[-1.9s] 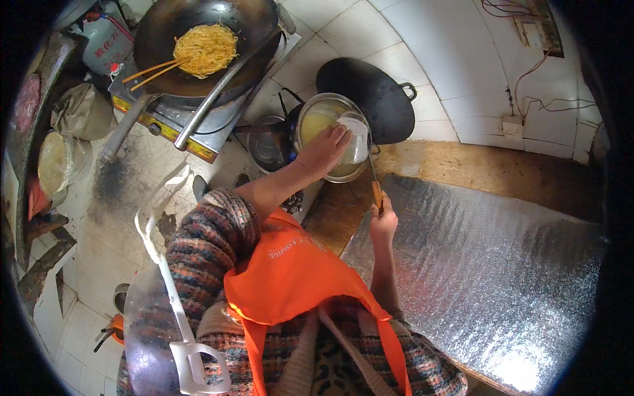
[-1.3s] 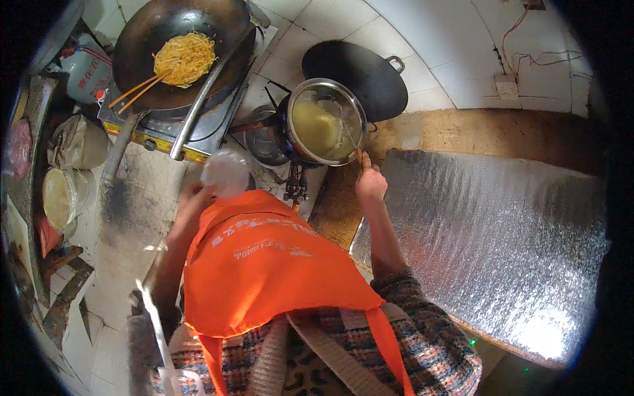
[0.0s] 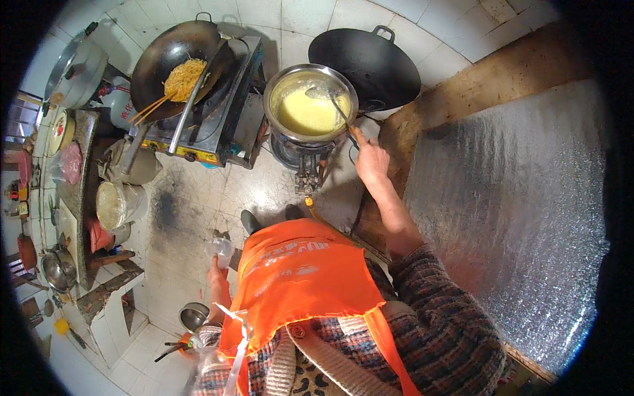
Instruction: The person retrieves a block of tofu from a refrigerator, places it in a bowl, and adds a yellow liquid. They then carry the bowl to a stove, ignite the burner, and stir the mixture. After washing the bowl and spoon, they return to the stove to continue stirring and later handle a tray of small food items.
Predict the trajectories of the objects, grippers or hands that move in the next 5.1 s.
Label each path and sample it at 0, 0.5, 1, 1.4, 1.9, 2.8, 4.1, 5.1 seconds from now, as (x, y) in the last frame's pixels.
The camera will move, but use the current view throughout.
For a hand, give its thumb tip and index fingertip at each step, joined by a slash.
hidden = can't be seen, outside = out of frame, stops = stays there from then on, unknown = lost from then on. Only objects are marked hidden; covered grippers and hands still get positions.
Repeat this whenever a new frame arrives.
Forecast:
clear plastic cup: (222, 249) (213, 253) (192, 280) (123, 276) (73, 211) hidden (45, 233) hidden
stirring spoon with wooden handle: (337, 109) (322, 113) (287, 145) hidden hidden hidden hidden hidden
large steel bowl: (57, 269) (57, 269) (57, 269) (57, 269) (57, 269) (44, 250) (50, 244) (50, 244)
steel ladle with thick wooden handle: hidden hidden (64, 280) (64, 280) (64, 280) (54, 267) (54, 255) (54, 255)
large steel basin: hidden hidden (71, 255) (71, 255) (71, 255) (71, 255) (85, 326) (85, 295)
slim steel ladle with wooden handle: hidden hidden hidden hidden hidden (54, 257) (65, 318) (73, 299)
left hand: (213, 253)/(220, 256) (211, 263)/(216, 269) (193, 280)/(203, 289) (133, 285)/(138, 278) (100, 288)/(105, 282) (78, 297)/(82, 294) (93, 341)/(94, 340) (85, 297)/(87, 297)
right hand: (363, 154)/(361, 129) (360, 142)/(350, 127) (208, 216)/(201, 210) (132, 270)/(127, 268) (77, 211)/(78, 208) (53, 238)/(55, 238) (55, 248)/(55, 242) (67, 295)/(69, 292)

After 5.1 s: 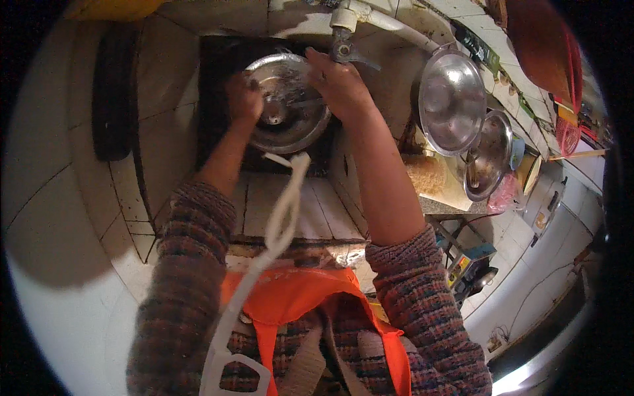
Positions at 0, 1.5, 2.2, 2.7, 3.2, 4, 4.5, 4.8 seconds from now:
large steel basin: (285, 104) (285, 102) (287, 97) (291, 93) (292, 91) (294, 92) stops
slim steel ladle with wooden handle: (300, 103) (298, 98) (303, 117) (283, 120) (267, 114) (264, 116) (270, 118) (267, 109)
left hand: (261, 82)/(253, 78) (244, 106)/(238, 97) (245, 93)/(240, 77) (255, 110)/(249, 108) (247, 90)/(242, 76) (253, 101)/(245, 87) (264, 124)/(258, 128) (252, 141)/(246, 130)
right hand: (307, 65)/(308, 65) (314, 50)/(306, 68) (314, 51)/(305, 66) (314, 51)/(308, 71) (314, 50)/(305, 65) (308, 53)/(306, 60) (309, 54)/(309, 58) (361, 73)/(379, 56)

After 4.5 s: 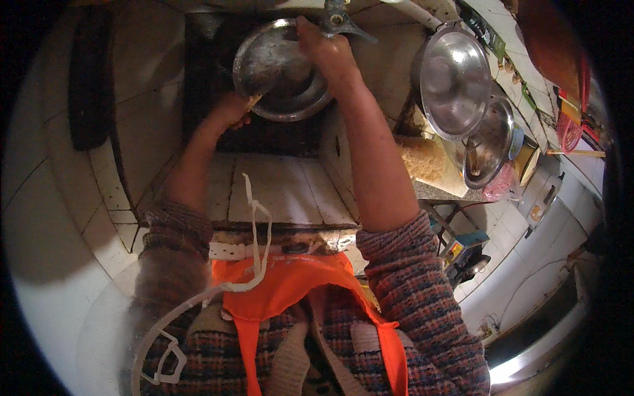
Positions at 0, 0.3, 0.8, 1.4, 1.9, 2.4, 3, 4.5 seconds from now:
slim steel ladle with wooden handle: (258, 96) (254, 86) (232, 101) (250, 110) (247, 106) (259, 111) (255, 120) (252, 104)
metal faucet lever: (349, 25) (348, 22) (327, 30) (348, 36) stops
dark steel scouring pad: hidden hidden hidden hidden outside (303, 67) (270, 79) (290, 69)
left hand: (251, 103)/(245, 106) (238, 119)/(231, 109) (220, 141)/(209, 129) (234, 160)/(241, 163) (233, 135)/(237, 143) (257, 122)/(257, 127) (258, 124)/(259, 131) (239, 144)/(242, 142)
right hand: (298, 27)/(298, 32) (354, 45)/(375, 29) (330, 76)/(330, 62) (279, 150)/(278, 140) outside (303, 68)/(308, 60) (269, 86)/(270, 70) (278, 76)/(279, 70)

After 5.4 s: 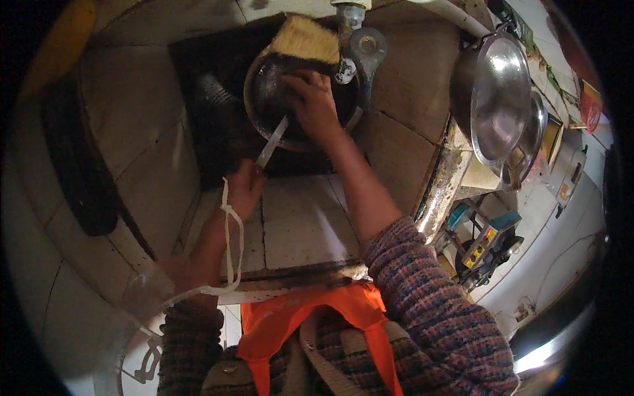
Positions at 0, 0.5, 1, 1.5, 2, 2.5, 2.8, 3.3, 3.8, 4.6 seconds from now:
large steel basin: (297, 99) (297, 99) (297, 99) (297, 99) (306, 113) (299, 118) (281, 116) (297, 111) (253, 190) (385, 274)
slim steel ladle with wooden handle: (274, 139) (249, 145) (248, 156) (212, 110) hidden hidden hidden hidden hidden hidden
metal faucet lever: (367, 59) (367, 59) (367, 59) (367, 59) (367, 59) (367, 59) (367, 59) (367, 59) (388, 45) hidden
dark steel scouring pad: hidden hidden hidden (304, 100) (290, 77) (269, 135) (307, 93) (317, 175) hidden hidden
tan loofah sponge: (306, 42) (309, 63) (223, 85) (223, 85) (223, 85) (223, 85) (223, 85) (223, 85) hidden hidden
left hand: (261, 175)/(253, 167) (231, 197)/(223, 189) (237, 210)/(231, 204) (220, 137)/(208, 127) (259, 127)/(252, 124) (256, 116)/(248, 115) (234, 112)/(228, 103) (253, 127)/(248, 115) (220, 205)/(213, 187) (266, 308)/(255, 282)
right hand: (295, 93)/(288, 77) (310, 64)/(323, 57) (306, 63)/(317, 51) (298, 100)/(302, 92) (269, 97)/(278, 85) (267, 138)/(262, 131) (303, 114)/(298, 99) (321, 181)/(315, 163) (350, 173)/(475, 65) (481, 206)/(479, 193)

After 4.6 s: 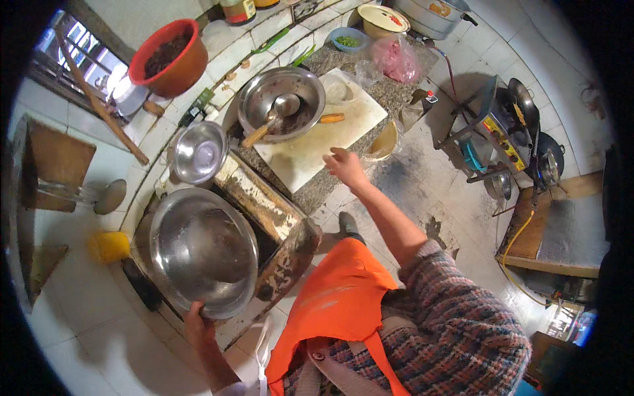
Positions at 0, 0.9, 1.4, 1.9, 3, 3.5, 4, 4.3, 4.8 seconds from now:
large steel bowl: (281, 104) (306, 133) (349, 160) (375, 122) hidden hidden hidden (541, 129) hidden
steel ladle with thick wooden handle: (271, 121) (303, 150) (347, 183) (371, 137) hidden hidden hidden hidden hidden
large steel basin: (203, 252) (245, 76) (271, 105) (262, 103) (262, 103) (262, 103) (262, 103) (262, 103) hidden
left hand: (200, 306)/(198, 297) (224, 133)/(219, 131) (257, 129)/(258, 131) (261, 149)/(271, 154) (469, 183)/(466, 185) (520, 202)/(517, 203) (522, 186)/(520, 187) (525, 202)/(522, 203) (511, 231)/(510, 229)
right hand: (325, 156)/(331, 150) (322, 147)/(325, 147) (370, 186)/(369, 186) (397, 154)/(396, 159) (472, 233)/(464, 234) (481, 230)/(478, 230) (549, 206)/(549, 206) (556, 188)/(556, 189) (562, 192)/(561, 189)

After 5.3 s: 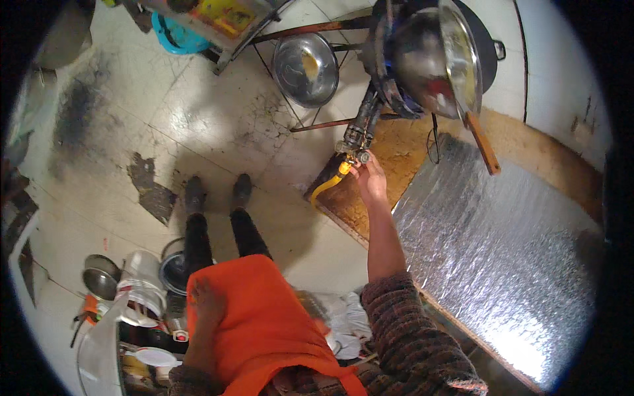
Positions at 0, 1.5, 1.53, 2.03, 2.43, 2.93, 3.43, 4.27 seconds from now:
gas burner valve knob: (364, 156) (346, 151) (346, 151) hidden hidden hidden hidden hidden
left hand: (219, 296)/(202, 277) (247, 299)/(238, 279) (253, 303)/(247, 282) (370, 298)/(367, 286) (407, 267)/(405, 260) (447, 273)/(444, 270) (468, 263)/(466, 262) (492, 269)/(493, 268)
right hand: (368, 156)/(362, 148) (314, 293)/(313, 281) (306, 307)/(305, 295) (344, 312)/(340, 307) (467, 340)/(475, 331) (482, 316)/(487, 311) (486, 291)/(488, 285) (487, 274)/(488, 269)

